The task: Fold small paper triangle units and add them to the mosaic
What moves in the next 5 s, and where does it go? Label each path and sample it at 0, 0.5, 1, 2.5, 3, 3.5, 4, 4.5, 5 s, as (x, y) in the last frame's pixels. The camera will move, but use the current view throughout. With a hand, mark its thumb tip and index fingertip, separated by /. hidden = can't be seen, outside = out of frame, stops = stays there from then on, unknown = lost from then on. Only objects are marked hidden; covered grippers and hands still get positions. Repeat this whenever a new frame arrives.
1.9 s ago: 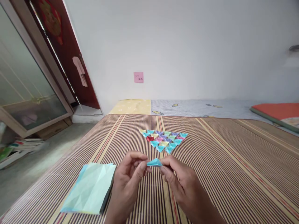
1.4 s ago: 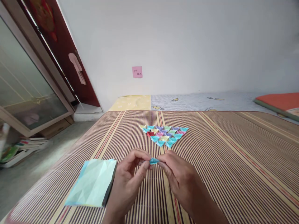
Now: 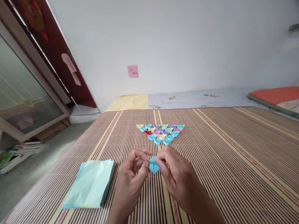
small blue folded paper unit: (154, 165) (155, 160) (151, 158) (150, 155) (152, 153) (153, 155) (150, 162) (149, 157) (149, 156)
left hand: (149, 158)/(148, 164) (148, 154)/(149, 150) (146, 152)/(147, 149) (152, 155)/(150, 150) (145, 150)/(148, 146) (149, 150)/(154, 151) (149, 155)/(154, 148) (149, 156)/(151, 145) (148, 155)/(150, 147)
right hand: (161, 158)/(159, 168) (163, 157)/(159, 163) (162, 154)/(156, 160) (156, 154)/(152, 160) (157, 154)/(151, 151) (155, 156)/(150, 156) (154, 156)/(150, 159) (153, 156)/(148, 155) (155, 153)/(148, 155)

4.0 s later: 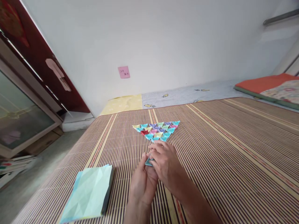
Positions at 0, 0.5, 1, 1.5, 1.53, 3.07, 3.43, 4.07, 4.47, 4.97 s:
left hand: (148, 155)/(152, 148) (148, 156)/(148, 144) (146, 155)/(148, 147) (148, 155)/(150, 145) (147, 155)/(150, 145) (146, 155)/(148, 143) (147, 154)/(157, 146) (145, 156)/(145, 144) (141, 153)/(142, 144) (137, 156)/(141, 148)
right hand: (152, 155)/(149, 159) (151, 155)/(147, 155) (153, 153)/(147, 155) (152, 157)/(147, 159) (151, 157)/(146, 159) (153, 156)/(150, 159) (152, 159)/(150, 163) (155, 155)/(150, 157) (154, 157)/(155, 160) (161, 155)/(161, 160)

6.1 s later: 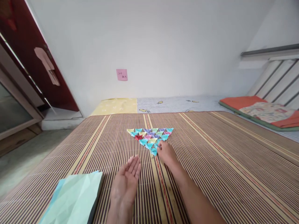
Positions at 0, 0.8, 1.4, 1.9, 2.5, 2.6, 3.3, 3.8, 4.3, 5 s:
right hand: (158, 146)/(159, 147) (154, 148)/(156, 149) (154, 149)/(156, 148) (154, 149)/(156, 147) (160, 146)/(158, 148) (157, 148)/(157, 149) (154, 149)/(156, 148) (158, 147)/(157, 149) (154, 148)/(156, 150) (153, 149)/(154, 148)

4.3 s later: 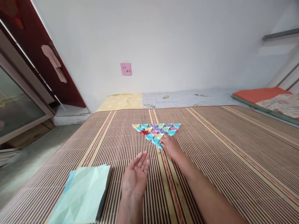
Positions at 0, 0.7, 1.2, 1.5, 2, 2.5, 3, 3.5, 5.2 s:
light green paper sheet: (84, 194) (84, 194) (84, 194) (84, 194) (84, 194) (84, 194) (89, 185) (89, 183) hidden
left hand: (139, 158)/(140, 152) (139, 158)/(140, 153) (138, 158)/(140, 153) (139, 158)/(140, 153) (156, 165)/(161, 168) outside (61, 215)/(82, 186) (76, 194)/(79, 184) unknown
right hand: (160, 144)/(162, 145) (159, 145)/(160, 143) (163, 141)/(160, 143) (168, 138)/(165, 138) (203, 185)/(201, 185) outside outside outside unknown

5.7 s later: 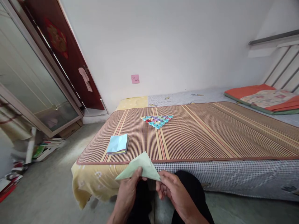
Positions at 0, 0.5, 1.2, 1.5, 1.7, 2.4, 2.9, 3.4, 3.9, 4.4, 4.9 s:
light green paper sheet: (141, 167) (144, 157) (153, 120) (151, 122) (150, 122) (150, 123) (150, 123) (150, 124) (150, 123) (150, 125) (150, 126)
right hand: (158, 175)/(156, 184) (157, 165)/(160, 172) (159, 118)/(159, 121) (158, 119)/(158, 122) (157, 120)/(157, 124) (157, 121)/(157, 124) (157, 121)/(157, 124) (157, 122)/(157, 124) (156, 122)/(158, 124) (155, 121)/(156, 120) (157, 121)/(156, 124)

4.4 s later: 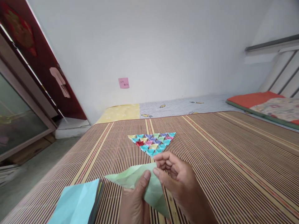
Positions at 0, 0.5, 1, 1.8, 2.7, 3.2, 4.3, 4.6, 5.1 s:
light green paper sheet: (142, 180) (143, 181) (144, 181) (150, 177) (156, 191) (145, 177) (147, 174) (141, 169) (138, 167)
left hand: (148, 169)/(146, 163) (139, 168)/(144, 168) (127, 171)/(132, 168) (141, 169)/(143, 164) (142, 174)/(140, 165) (139, 170)/(140, 173) (136, 172)/(135, 182) (133, 169)/(131, 171) (129, 166)/(129, 165)
right hand: (154, 167)/(154, 161) (156, 164)/(154, 172) (158, 163)/(155, 171) (163, 160)/(161, 164) (154, 168)/(156, 179) (166, 157)/(164, 147) (163, 152)/(158, 162) (171, 149)/(161, 153) (146, 181)/(148, 187)

